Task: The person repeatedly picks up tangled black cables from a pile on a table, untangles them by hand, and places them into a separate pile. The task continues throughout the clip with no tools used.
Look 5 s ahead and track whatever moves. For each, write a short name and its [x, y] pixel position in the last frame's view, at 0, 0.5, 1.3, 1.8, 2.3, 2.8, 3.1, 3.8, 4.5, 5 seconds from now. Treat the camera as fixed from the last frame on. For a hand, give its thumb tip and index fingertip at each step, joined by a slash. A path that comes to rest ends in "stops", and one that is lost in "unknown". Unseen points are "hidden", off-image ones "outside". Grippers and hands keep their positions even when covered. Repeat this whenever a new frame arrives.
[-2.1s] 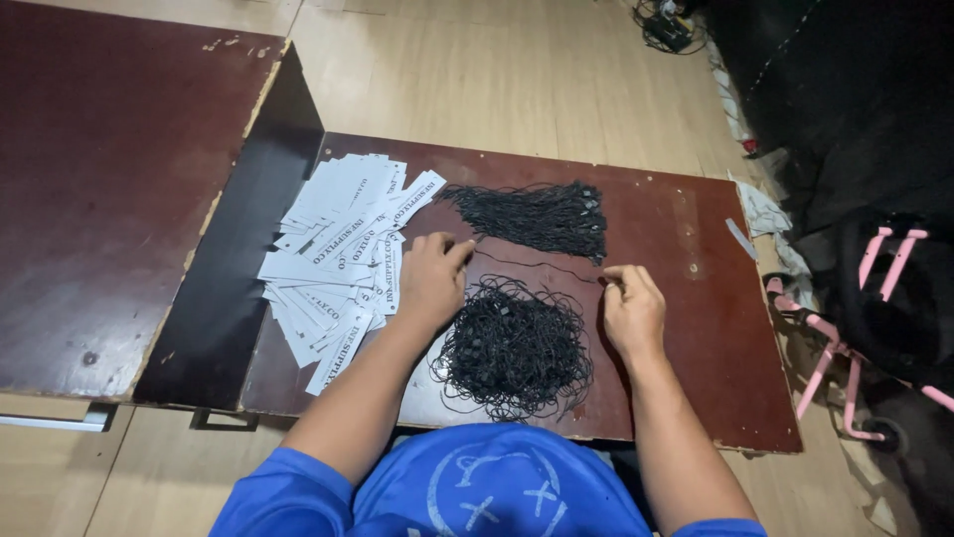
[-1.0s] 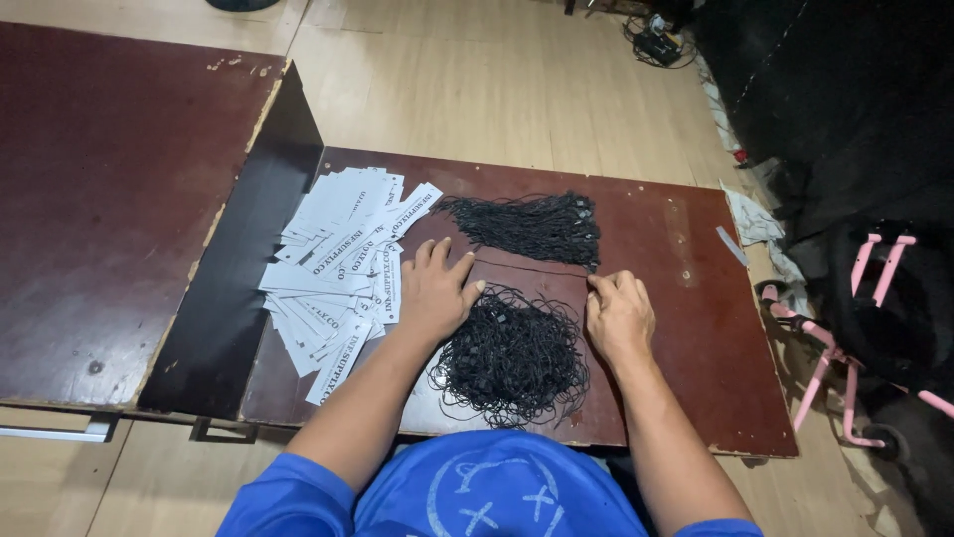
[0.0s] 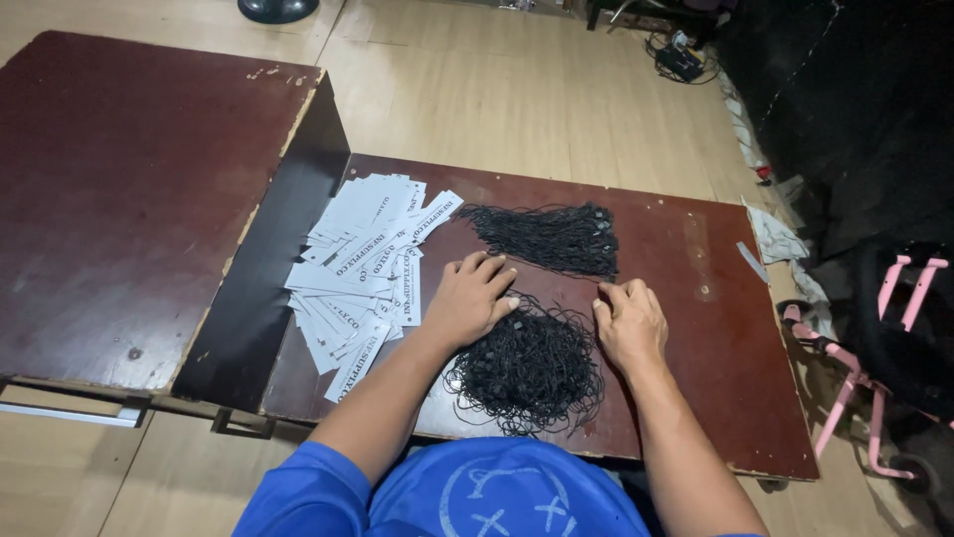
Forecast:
thin black cable: hidden hidden hidden [536, 310] [575, 311] [551, 282] [547, 291] [531, 283] [543, 289] [546, 274]
left hand: [515, 301]/[513, 274] [524, 321]/[515, 310] [527, 316]/[518, 314] [544, 317]/[529, 323] [556, 344]/[550, 347] [497, 276]/[493, 277] [493, 278]/[480, 279] [470, 285]/[469, 288] [478, 291]/[484, 283] [494, 290]/[484, 263]
right hand: [599, 304]/[603, 289] [546, 341]/[544, 334] [577, 313]/[576, 304] [533, 319]/[532, 314] [595, 283]/[591, 278] [616, 292]/[618, 281] [605, 298]/[605, 289] [592, 304]/[581, 295] [609, 308]/[602, 298] [606, 307]/[606, 289]

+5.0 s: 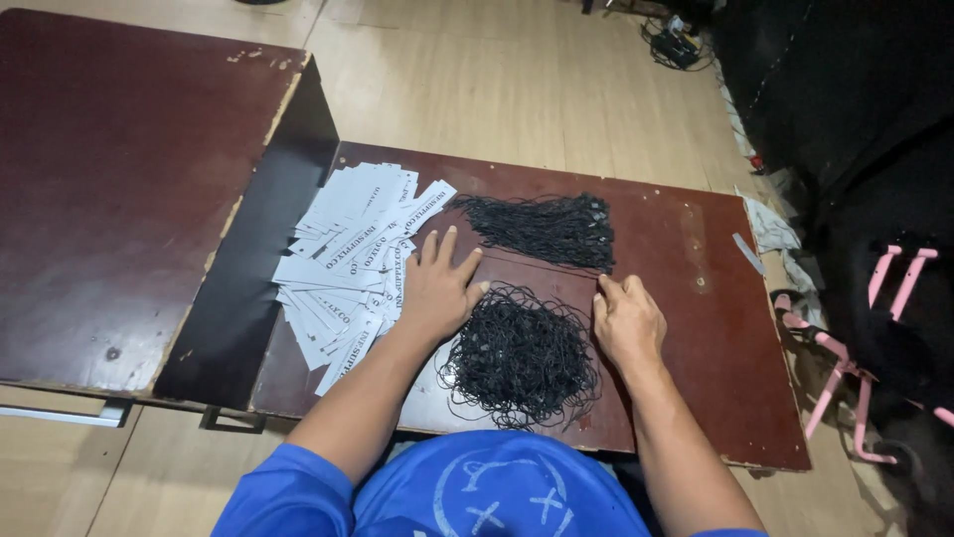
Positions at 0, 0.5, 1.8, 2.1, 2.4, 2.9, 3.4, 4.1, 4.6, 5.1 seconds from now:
thin black cable: hidden hidden hidden hidden [527, 307] [561, 309] [538, 283] [541, 281] [539, 278] [542, 263]
left hand: [487, 282]/[477, 254] [496, 286]/[478, 249] [504, 325]/[497, 318] [525, 311]/[523, 314] [528, 317]/[536, 289] [520, 333]/[516, 333] [482, 274]/[470, 272] [469, 277]/[464, 277] [476, 277]/[478, 272] [481, 278]/[479, 253]
right hand: [599, 299]/[600, 281] [593, 296]/[601, 277] [575, 302]/[568, 287] [543, 324]/[539, 307] [527, 329]/[526, 319] [598, 282]/[601, 279] [594, 291]/[595, 285] [620, 294]/[614, 285] [613, 302]/[600, 296] [612, 298]/[601, 286]

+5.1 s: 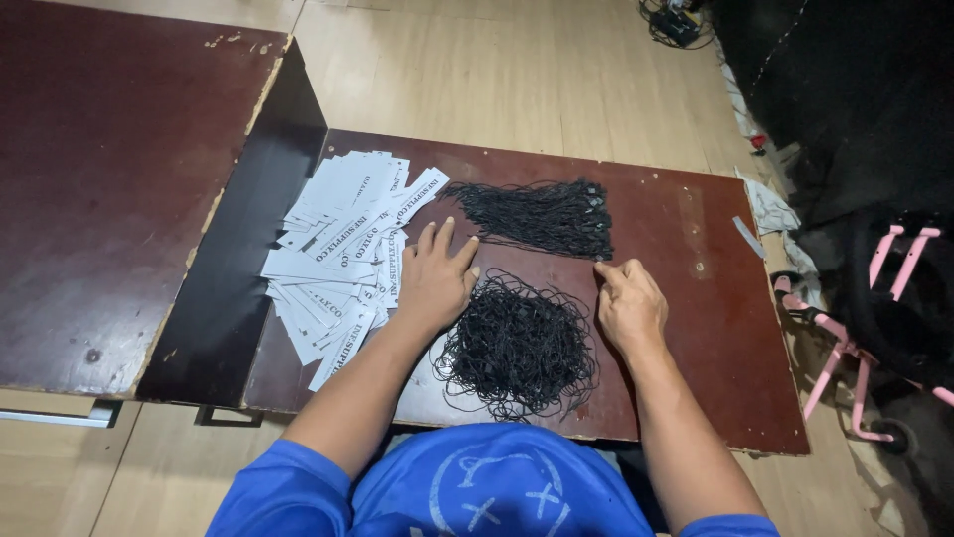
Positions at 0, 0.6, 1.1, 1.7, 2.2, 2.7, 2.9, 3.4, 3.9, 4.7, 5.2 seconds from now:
thin black cable: hidden hidden hidden hidden [559, 275] [556, 274] [549, 266] [538, 273] [542, 257] [548, 287] [538, 260]
left hand: [475, 267]/[474, 242] [486, 289]/[472, 281] [480, 265]/[479, 259] [547, 322]/[547, 279] [506, 285]/[507, 284] [498, 279]/[495, 284] [484, 269]/[484, 272] [477, 267]/[466, 265] [471, 250]/[472, 251] [526, 291]/[525, 269] [480, 250]/[468, 252]
right hand: [610, 285]/[598, 272] [609, 283]/[602, 263] [594, 283]/[584, 266] [547, 303]/[534, 297] [620, 273]/[619, 262] [626, 272]/[624, 260] [631, 269]/[628, 259] [603, 285]/[603, 276] [618, 272]/[618, 265] [590, 279]/[589, 277] [615, 270]/[613, 263]

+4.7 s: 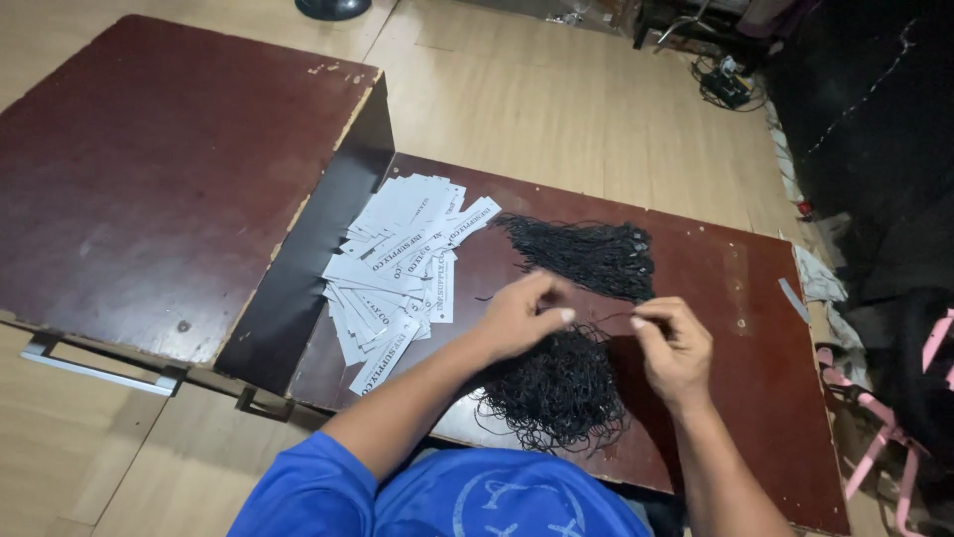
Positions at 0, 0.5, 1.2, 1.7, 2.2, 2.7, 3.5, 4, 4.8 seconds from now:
thin black cable: [593, 319] [583, 293] [574, 307] [566, 299] [573, 302] [571, 299] [581, 290] [584, 286] hidden
left hand: [573, 320]/[573, 299] [527, 277]/[515, 277] [582, 291]/[573, 291] [516, 280]/[502, 280] [502, 273]/[506, 267] [500, 290]/[501, 290] [525, 294]/[522, 270] [527, 299]/[522, 267] [531, 322]/[524, 311]
right hand: [636, 316]/[636, 314] [659, 311]/[658, 304] [577, 305]/[572, 315] [623, 317]/[619, 309] [657, 317]/[650, 302] [643, 331]/[632, 319] [650, 329]/[642, 316] [648, 327]/[643, 313] [600, 344]/[611, 345]

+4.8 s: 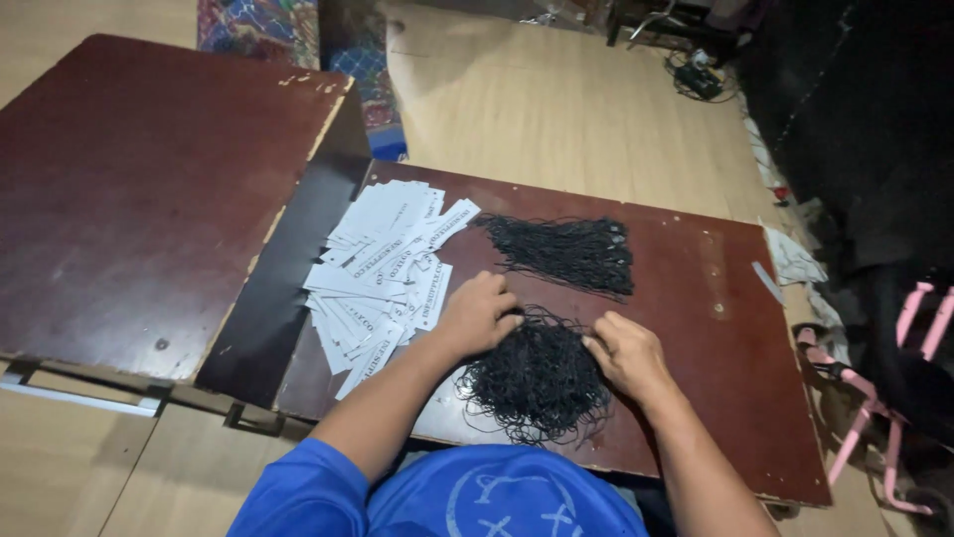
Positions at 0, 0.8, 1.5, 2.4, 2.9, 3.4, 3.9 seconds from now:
thin black cable: hidden hidden [544, 315] [573, 312] [562, 318] [560, 304] [563, 302]
left hand: [519, 322]/[511, 312] [526, 334]/[524, 325] [527, 317]/[514, 316] [527, 307]/[524, 317] [520, 299]/[516, 306] [498, 285]/[497, 278] [503, 298]/[504, 284]
right hand: [587, 340]/[598, 341] [535, 340]/[537, 329] [564, 328]/[561, 330] [618, 311]/[615, 311] [613, 315]/[608, 318] [624, 317]/[620, 309] [643, 326]/[622, 318]

